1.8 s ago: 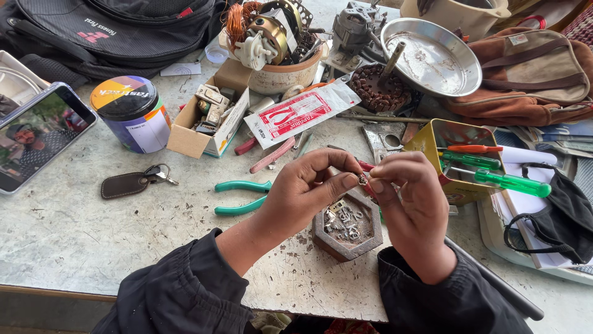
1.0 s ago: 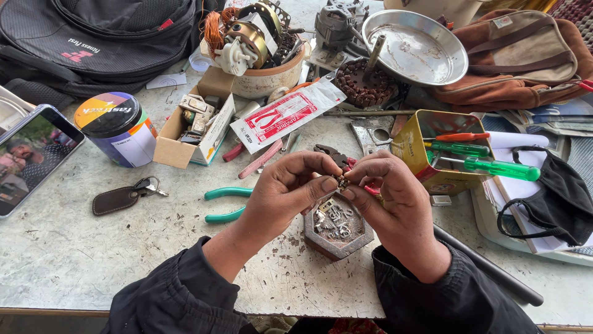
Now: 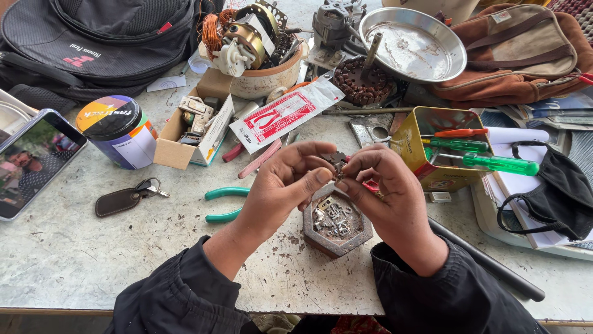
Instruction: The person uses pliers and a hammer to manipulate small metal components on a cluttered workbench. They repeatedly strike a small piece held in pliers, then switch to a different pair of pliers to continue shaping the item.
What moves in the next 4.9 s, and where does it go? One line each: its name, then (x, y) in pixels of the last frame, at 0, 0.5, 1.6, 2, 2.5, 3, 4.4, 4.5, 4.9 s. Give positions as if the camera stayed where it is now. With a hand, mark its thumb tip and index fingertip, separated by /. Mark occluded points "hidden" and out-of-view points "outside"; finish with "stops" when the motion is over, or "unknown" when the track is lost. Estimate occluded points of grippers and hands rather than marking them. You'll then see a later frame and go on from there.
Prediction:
small metal component: (337, 173) (337, 171) (348, 167) (337, 173) (326, 181) (322, 182) (311, 165) (306, 163) (301, 157)
left hand: (323, 175)/(331, 155) (327, 177)/(327, 172) (258, 206)/(250, 182) (300, 192)/(296, 170) (316, 181)/(314, 175) (316, 182)/(314, 174) (304, 173)/(305, 162) (301, 169)/(300, 158) (295, 162)/(299, 150)
right hand: (341, 185)/(350, 170) (344, 176)/(344, 154) (362, 161)/(355, 157) (352, 170)/(343, 164) (332, 185)/(327, 176) (332, 190)/(326, 176) (365, 173)/(371, 167) (361, 176)/(365, 170) (374, 212)/(370, 195)

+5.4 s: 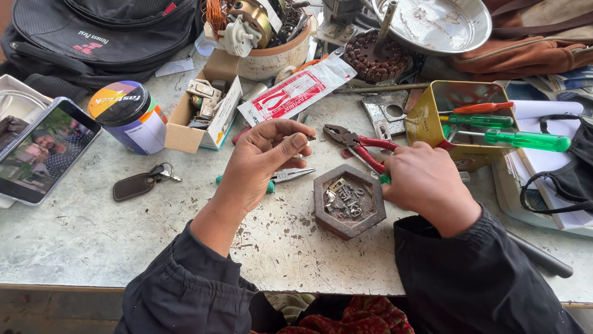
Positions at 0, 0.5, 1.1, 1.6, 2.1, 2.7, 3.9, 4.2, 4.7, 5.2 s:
small metal component: (311, 138) (309, 131) (296, 130) (290, 127) (293, 128) (298, 121) (292, 130) (296, 125) (305, 125) (305, 125)
green-handled screwdriver: (385, 177) (371, 143) (339, 152) (335, 152) (338, 147) (336, 148) (342, 150) (345, 148) stops
left hand: (300, 138)/(309, 133) (296, 134)/(305, 132) (291, 137)/(299, 129) (279, 128)/(285, 124) (283, 128)/(289, 123) (289, 125)/(294, 119) (280, 134)/(285, 127) (288, 130)/(292, 124) (296, 128)/(300, 121) (295, 130)/(299, 121)
right hand: (390, 187)/(394, 177) (364, 159)/(362, 135) (344, 175)/(327, 134) (343, 179)/(324, 136) (347, 178)/(327, 136) (346, 173)/(329, 136) (349, 173)/(330, 142) (354, 170)/(332, 137) stops

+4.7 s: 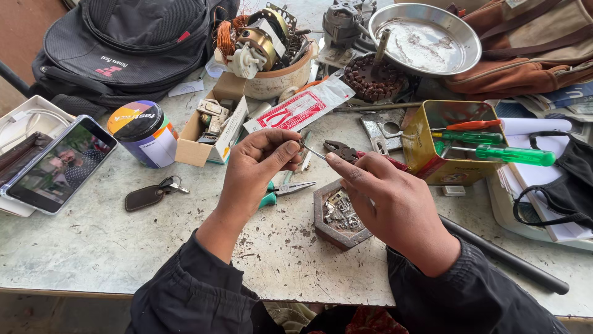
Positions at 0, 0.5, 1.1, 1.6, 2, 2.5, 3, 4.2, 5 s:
small metal component: (302, 142) (302, 142) (304, 147) (299, 152) (331, 176) (337, 191) (331, 172) hidden (296, 160)
green-handled screwdriver: (337, 166) (337, 167) (339, 168) (355, 170) (365, 176) (359, 183) (369, 174) (359, 182) (346, 188)
left hand: (293, 145)/(298, 138) (292, 146)/(297, 139) (298, 152)/(300, 145) (287, 152)/(292, 141) (319, 179)/(323, 166) (326, 191)/(330, 182) (318, 175)/(325, 165) (298, 203)/(301, 196) (296, 182)/(296, 173)
right hand: (344, 186)/(327, 155) (344, 186)/(327, 155) (351, 187)/(330, 159) (345, 178)/(339, 152) (342, 185)/(341, 175) (351, 182)/(340, 186) (365, 169)/(346, 164) (345, 186)/(340, 173) (331, 191)/(326, 173)

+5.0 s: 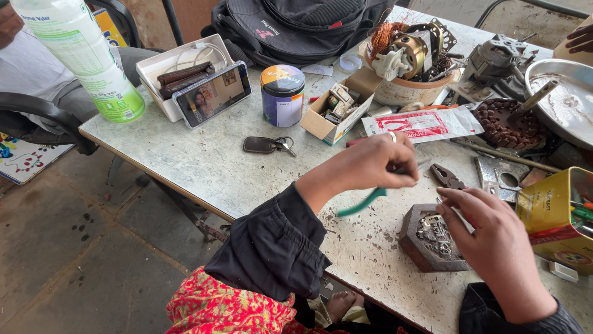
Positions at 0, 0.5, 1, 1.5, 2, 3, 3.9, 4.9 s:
small metal component: (417, 167) (444, 158) (439, 139) (439, 151) (443, 155) (445, 159) (450, 161) (450, 167)
teal-handled needle-nose pliers: (385, 186) (420, 182) (458, 186) (453, 193) (456, 200) (460, 203) (470, 199) (463, 202)
green-handled screwdriver: (461, 212) hidden hidden hidden hidden hidden hidden (527, 267)
left hand: (408, 187)/(411, 178) (433, 165)/(439, 153) (422, 144)/(430, 136) (426, 151)/(432, 141) (431, 159)/(434, 149) (431, 162)/(441, 151) (438, 164)/(442, 155) (441, 170)/(439, 167)
right hand: (443, 209)/(442, 191) (427, 227)/(415, 207) (463, 216)/(444, 198) (457, 222)/(448, 189) (446, 224)/(436, 208) (446, 226)/(458, 186) (450, 221)/(464, 187) (441, 226)/(458, 205)

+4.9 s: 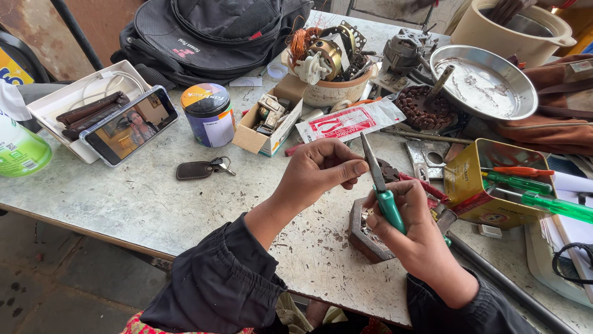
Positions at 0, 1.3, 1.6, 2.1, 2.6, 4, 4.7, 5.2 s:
small metal component: (367, 162) (368, 162) (375, 158) (361, 160) (367, 161) (345, 138) (349, 145) (351, 146)
teal-handled needle-nose pliers: (384, 193) (386, 190) (392, 185) (383, 191) (388, 189) (374, 203) stops
left hand: (360, 166)/(359, 164) (359, 167)/(368, 150) (367, 173)/(366, 152) (354, 159)/(362, 175) (359, 164)/(363, 157) (334, 143)/(336, 132) (338, 149)/(341, 139) (343, 153)/(342, 140)
right hand: (372, 218)/(383, 195) (387, 212)/(393, 186) (387, 206)/(397, 180) (372, 218)/(385, 181) (375, 215)/(387, 173) (385, 232)/(382, 194) (385, 230)/(383, 191) (379, 226)/(381, 193)

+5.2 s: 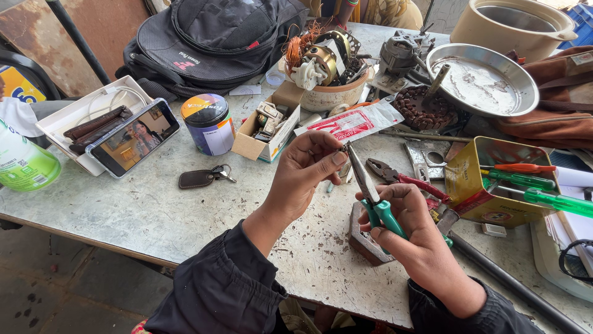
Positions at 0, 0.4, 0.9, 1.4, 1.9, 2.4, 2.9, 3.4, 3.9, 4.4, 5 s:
small metal component: (346, 149) (344, 149) (347, 148) (348, 151) (353, 150) (351, 151) (361, 164) (359, 163) (359, 165) (358, 164) (364, 168)
left hand: (338, 157)/(337, 144) (335, 157)/(336, 144) (337, 154)/(340, 145) (337, 157)/(341, 146) (342, 157)/(345, 144) (343, 160)/(344, 147) (349, 172)/(352, 156) (351, 170)/(352, 160) (352, 171)/(351, 162) (350, 166)/(351, 156) (349, 177)/(355, 160)
right hand: (377, 229)/(378, 195) (374, 227)/(381, 199) (372, 221)/(379, 198) (375, 219)/(378, 200) (373, 217)/(389, 191) (373, 215)/(380, 188) (373, 213)/(382, 184) (369, 218)/(379, 187) (365, 223)/(378, 190) (359, 224)/(373, 187) (371, 215)/(391, 185)

